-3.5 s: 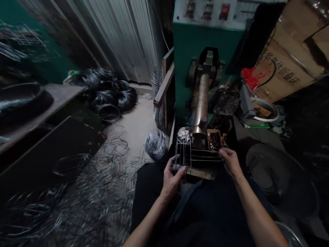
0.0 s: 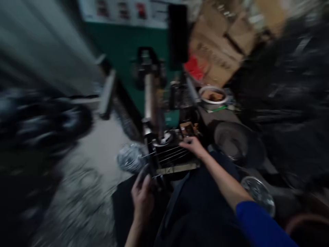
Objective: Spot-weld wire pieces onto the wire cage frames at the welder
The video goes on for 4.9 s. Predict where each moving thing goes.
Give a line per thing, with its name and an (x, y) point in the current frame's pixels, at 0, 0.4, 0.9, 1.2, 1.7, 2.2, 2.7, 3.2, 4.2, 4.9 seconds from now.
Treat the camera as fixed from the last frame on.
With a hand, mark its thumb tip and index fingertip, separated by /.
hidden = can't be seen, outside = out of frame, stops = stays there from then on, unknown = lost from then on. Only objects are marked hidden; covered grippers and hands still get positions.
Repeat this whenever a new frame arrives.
oval wire cage frame: (166, 159) (162, 156) (164, 154) (164, 152) (165, 149) (164, 148) (166, 149) (163, 148) (163, 146) (166, 151)
right hand: (179, 145)/(186, 148) (175, 143)/(185, 145) (177, 140)/(187, 142) (177, 139)/(187, 140) (178, 136)/(188, 138) (179, 135)/(187, 137) (181, 144)/(182, 146) (176, 141)/(181, 145) (174, 137)/(180, 141) (185, 141)/(185, 137)

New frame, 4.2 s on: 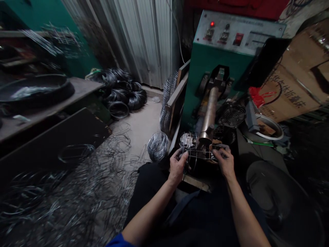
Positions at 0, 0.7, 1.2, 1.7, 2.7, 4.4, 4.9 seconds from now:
oval wire cage frame: (200, 154) (203, 160) (198, 210) (199, 211) (201, 210) (178, 219) (186, 211)
left hand: (188, 152)/(185, 147) (187, 162)/(186, 160) (188, 184)/(187, 176) (188, 179)/(193, 175) (191, 178)/(194, 173) (186, 190)/(183, 181) (185, 181)/(182, 178)
right hand: (214, 151)/(217, 157) (225, 161)/(225, 157) (207, 178)/(206, 183) (220, 187)/(212, 181) (216, 183)/(210, 176) unknown

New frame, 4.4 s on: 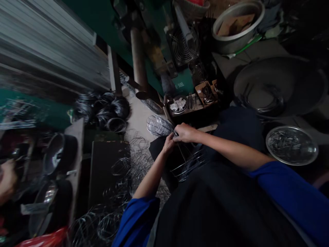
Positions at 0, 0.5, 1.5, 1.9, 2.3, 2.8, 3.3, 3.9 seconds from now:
oval wire cage frame: (186, 156) (186, 149) (191, 143) (193, 144) (189, 142) (187, 140) (186, 136) (185, 136)
left hand: (180, 138)/(179, 135) (177, 133)/(177, 133) (170, 125)/(172, 124) (171, 126)/(174, 126) (166, 121)/(169, 121) (161, 116)/(163, 118) (157, 115)/(160, 115) (157, 115)/(160, 114)

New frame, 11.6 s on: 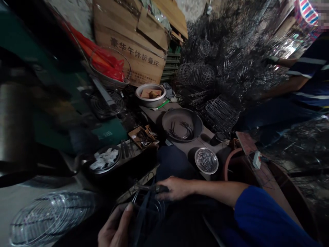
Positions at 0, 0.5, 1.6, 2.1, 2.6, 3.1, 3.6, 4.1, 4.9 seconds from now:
oval wire cage frame: (147, 209) (138, 215) hidden hidden (134, 222) (137, 214) (139, 213) (132, 212) (120, 210)
dark metal pliers: (155, 189) (161, 188) (185, 147) (185, 149) (185, 149) (185, 149) (185, 149) hidden hidden
left hand: (134, 204)/(135, 208) (139, 207)/(139, 214) unknown
right hand: (156, 203)/(154, 195) (166, 201)/(170, 195) (182, 148)/(186, 147) (156, 150)/(153, 147) (131, 179)/(138, 183) (132, 179)/(133, 181) (132, 178)/(132, 178) (121, 175)/(123, 175) (95, 169)/(100, 169)

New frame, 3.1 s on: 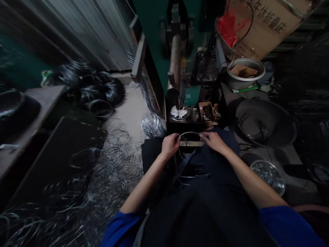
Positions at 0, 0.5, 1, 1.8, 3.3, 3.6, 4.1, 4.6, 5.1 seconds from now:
oval wire cage frame: (193, 158) (193, 159) (192, 155) (190, 148) (189, 144) (190, 144) (185, 149) (188, 141) (192, 145)
left hand: (180, 137)/(181, 136) (180, 136)/(181, 139) (177, 129)/(176, 133) (168, 116)/(170, 119) (167, 116)/(169, 119) (167, 116)/(170, 119) (163, 133)/(165, 131) (176, 150)/(181, 154) (177, 149)/(183, 154)
right hand: (201, 135)/(198, 137) (200, 135)/(198, 135) (196, 127)/(195, 128) (190, 113)/(189, 115) (188, 111)/(188, 113) (188, 111)/(188, 113) (197, 119)/(199, 124) (195, 131)/(196, 133) (190, 134)/(196, 137)

